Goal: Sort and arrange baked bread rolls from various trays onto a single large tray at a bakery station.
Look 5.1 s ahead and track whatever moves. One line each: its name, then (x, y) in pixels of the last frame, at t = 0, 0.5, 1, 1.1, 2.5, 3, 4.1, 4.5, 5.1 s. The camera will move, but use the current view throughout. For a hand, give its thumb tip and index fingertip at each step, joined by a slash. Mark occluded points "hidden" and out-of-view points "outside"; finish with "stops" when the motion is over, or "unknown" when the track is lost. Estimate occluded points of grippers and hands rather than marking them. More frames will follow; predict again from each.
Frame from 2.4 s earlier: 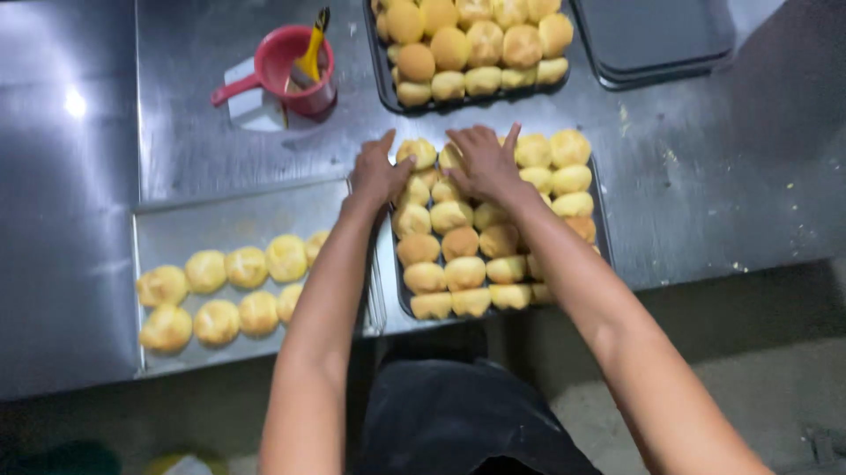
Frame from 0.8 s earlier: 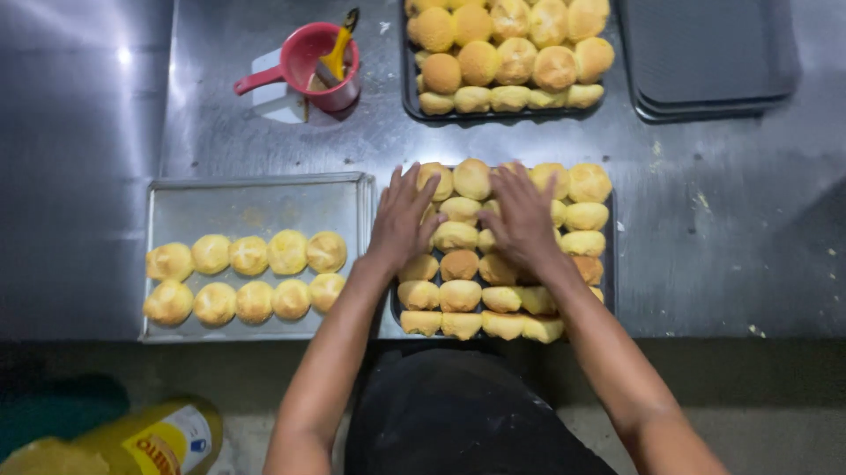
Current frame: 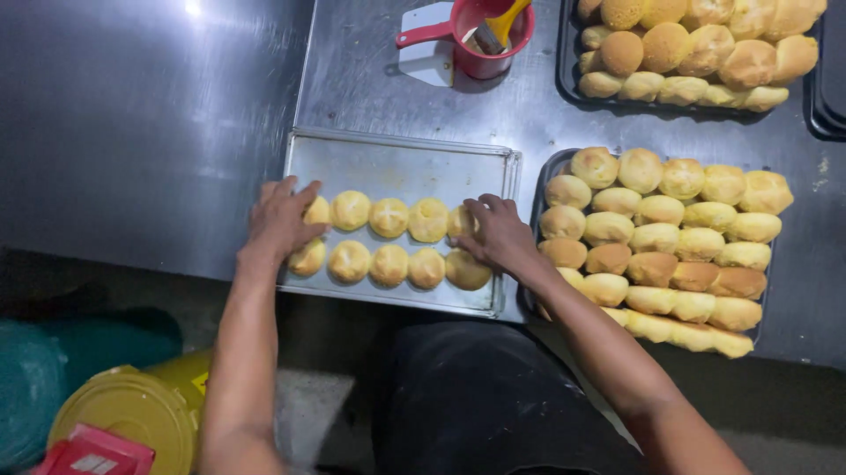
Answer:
row of pale bread rolls: (389, 218) (398, 220) (445, 211) (497, 220) (700, 187) (697, 202) stops
row of golden bread rolls: (389, 265) (389, 265) (389, 265) (389, 265) (389, 265) (389, 265) (418, 288) (561, 270) (693, 244)
left hand: (329, 230)/(322, 184) (355, 216)/(374, 197) (388, 224)/(409, 183) (437, 228)/(461, 185) (585, 206)/(594, 151) (417, 226)/(418, 183) (363, 302)/(392, 272) (484, 277)/(514, 254) (622, 243)/(657, 219)
right hand: (454, 240)/(468, 204) (427, 251)/(439, 209) (478, 247)/(499, 197) (526, 256)/(554, 207) (769, 223)/(826, 178) (604, 279)/(626, 248) (450, 312)/(455, 273) (589, 308)/(623, 263) (701, 273)/(757, 239)

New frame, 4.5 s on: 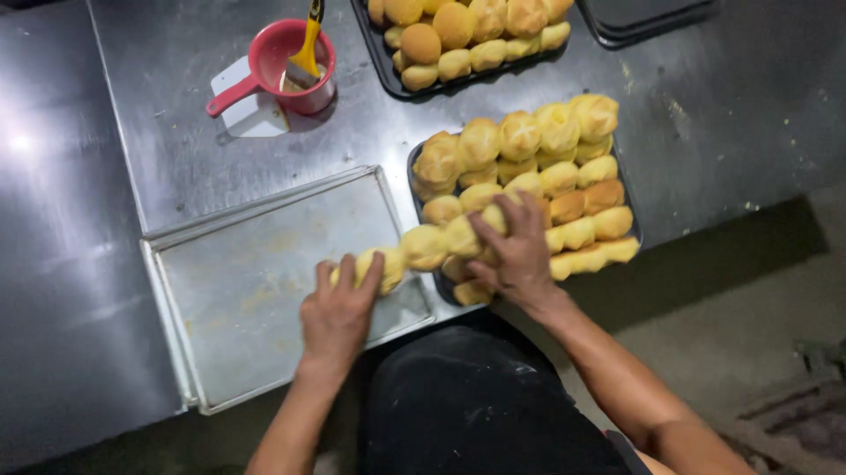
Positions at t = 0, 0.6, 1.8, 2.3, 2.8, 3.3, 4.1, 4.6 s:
row of golden bread rolls: (424, 247) (548, 163) hidden hidden hidden hidden (464, 298) (464, 298)
metal baking tray of browned rolls: hidden hidden outside outside outside outside (235, 453) (247, 339)
left hand: (366, 286)/(379, 254) (472, 196)/(486, 163) (423, 393)/(383, 394) outside outside outside (309, 463)/(304, 444) (307, 376)/(286, 364)
right hand: (473, 264)/(470, 215) (552, 187)/(570, 140) (458, 266)/(450, 247) outside outside outside (409, 349)/(377, 326) (406, 267)/(402, 246)

